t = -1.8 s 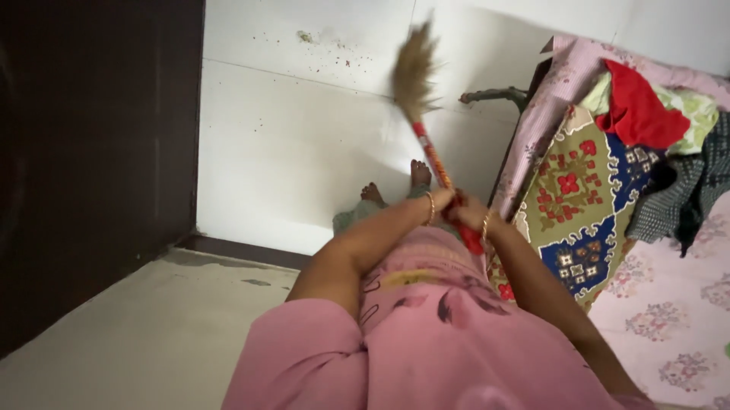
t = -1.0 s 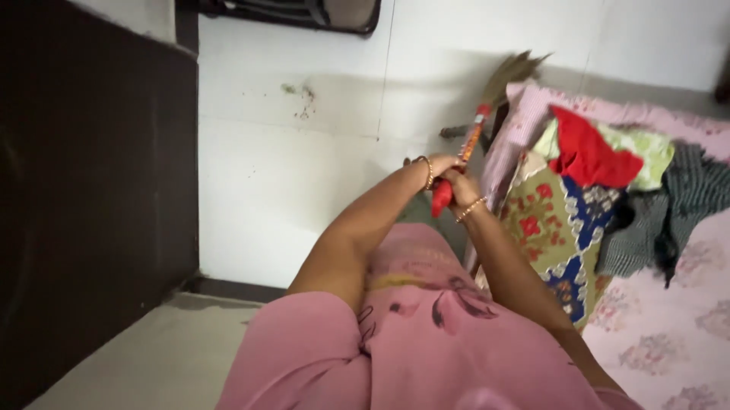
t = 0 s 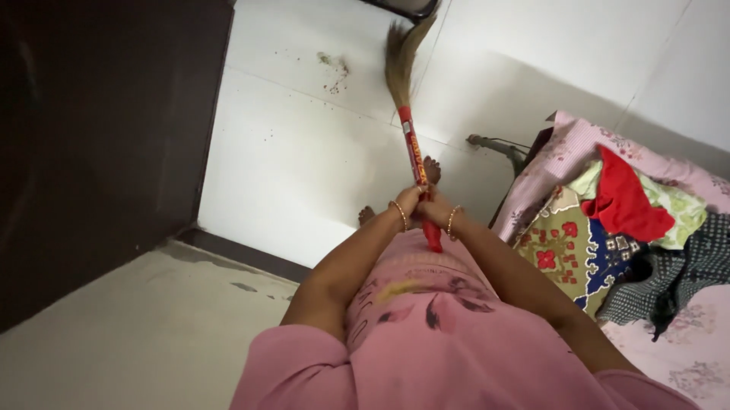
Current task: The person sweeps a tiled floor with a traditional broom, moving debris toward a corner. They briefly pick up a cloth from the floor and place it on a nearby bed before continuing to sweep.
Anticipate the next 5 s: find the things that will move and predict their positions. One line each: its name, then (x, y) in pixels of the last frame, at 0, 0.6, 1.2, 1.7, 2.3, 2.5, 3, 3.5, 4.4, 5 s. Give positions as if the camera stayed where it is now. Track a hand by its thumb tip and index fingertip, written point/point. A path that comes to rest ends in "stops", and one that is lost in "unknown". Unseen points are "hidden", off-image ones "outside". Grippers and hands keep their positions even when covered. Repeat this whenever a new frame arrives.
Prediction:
grass broom with red handle: (406, 120) (396, 132) (391, 102) (302, 79) (371, 151) (327, 154) (377, 193) (339, 190) (380, 155) (269, 113)
left hand: (428, 187)/(434, 189) (427, 209)/(434, 211) (412, 166)/(409, 156) (364, 132)/(374, 132) (426, 203)/(435, 203) (383, 199)/(392, 200) (434, 240)/(445, 240) (419, 238)/(433, 242) (437, 220)/(444, 223) (354, 171)/(365, 173)
right hand: (419, 210)/(419, 190) (413, 240)/(419, 207) (397, 191)/(404, 169) (361, 152)/(360, 134) (403, 225)/(402, 207) (369, 226)/(368, 206) (405, 269)/(403, 252) (396, 280)/(388, 260) (410, 265)/(408, 240) (348, 202)/(340, 172)

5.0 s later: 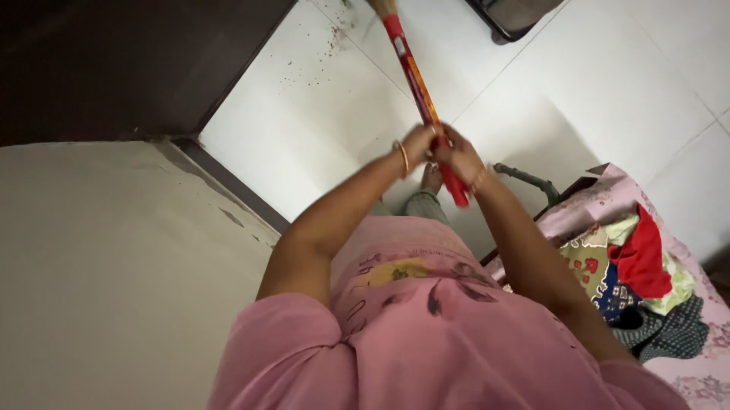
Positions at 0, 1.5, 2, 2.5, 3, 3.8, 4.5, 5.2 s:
grass broom with red handle: (396, 34) (436, 108) (464, 153) (361, 142) (316, 132) (311, 88) (366, 121) (397, 51)
left hand: (440, 130)/(447, 137) (538, 164)/(543, 171) (524, 154)/(536, 151) (446, 150)/(459, 147) (380, 143)/(381, 151) (366, 112)/(380, 120) (440, 118)/(448, 112) (480, 92)/(484, 95)
right hand: (435, 153)/(434, 122) (546, 202)/(532, 158) (546, 179)/(528, 172) (471, 175)/(444, 145) (384, 164)/(380, 156) (363, 133)/(360, 119) (458, 118)/(435, 109) (501, 103)/(480, 80)

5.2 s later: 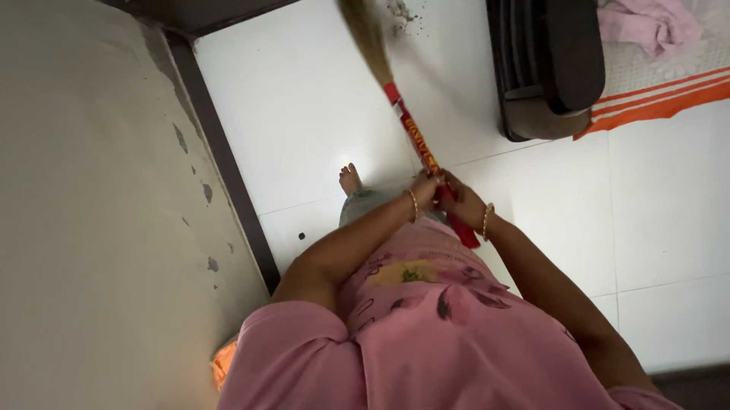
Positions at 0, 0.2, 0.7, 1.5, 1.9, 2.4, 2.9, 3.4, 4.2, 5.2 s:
grass broom with red handle: (395, 98) (361, 125) (337, 90) (360, 65) (367, 87) (366, 120) (368, 112) (358, 95) (368, 100) (380, 87)
small white cloth scrap: (398, 11) (398, 11) (398, 11) (398, 11) (398, 11) (395, 9) (392, 7) (387, 3) (440, 15) hidden
left hand: (443, 173)/(446, 177) (421, 177)/(427, 172) (377, 141)/(389, 146) (397, 135)/(403, 136) (406, 156)/(415, 152) (398, 188)/(409, 188) (403, 182)/(411, 183) (397, 173)/(406, 170) (384, 166)/(403, 164) (407, 136)/(423, 141)
right hand: (443, 199)/(442, 167) (422, 199)/(418, 172) (368, 163)/(371, 139) (417, 32)/(413, 19) (411, 16)/(409, 13) (410, 38)/(403, 32) unknown

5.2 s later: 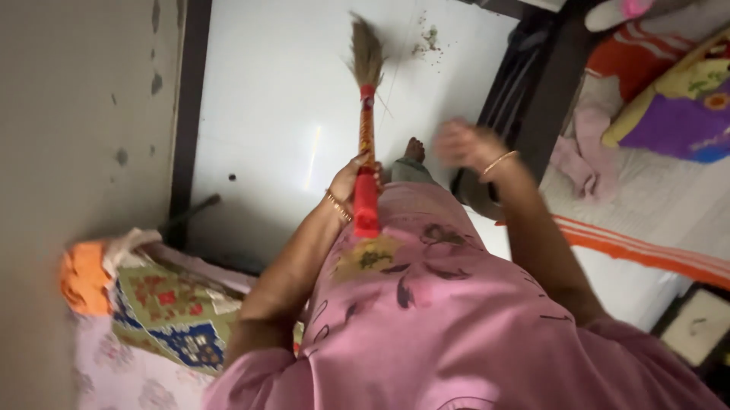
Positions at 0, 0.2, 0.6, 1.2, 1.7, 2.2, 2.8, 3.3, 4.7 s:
grass broom with red handle: (367, 98) (361, 83) (331, 88) (320, 157) (343, 129) (227, 184) (273, 78) (252, 27) (414, 114)
left hand: (367, 151)/(377, 163) (389, 145)/(399, 151) (394, 137)/(405, 148) (379, 159)/(396, 162) (407, 165)/(417, 169) (287, 169)/(294, 166) (337, 125)/(350, 133) (302, 70)/(316, 84) (439, 180)/(442, 191)
right hand: (470, 117)/(461, 120) (406, 152)/(397, 145) (396, 185)/(384, 152) (380, 200)/(369, 180) (404, 208)/(393, 178) (289, 201)/(276, 188) (313, 162)/(314, 140) (284, 101)/(289, 78) (428, 209)/(430, 185)

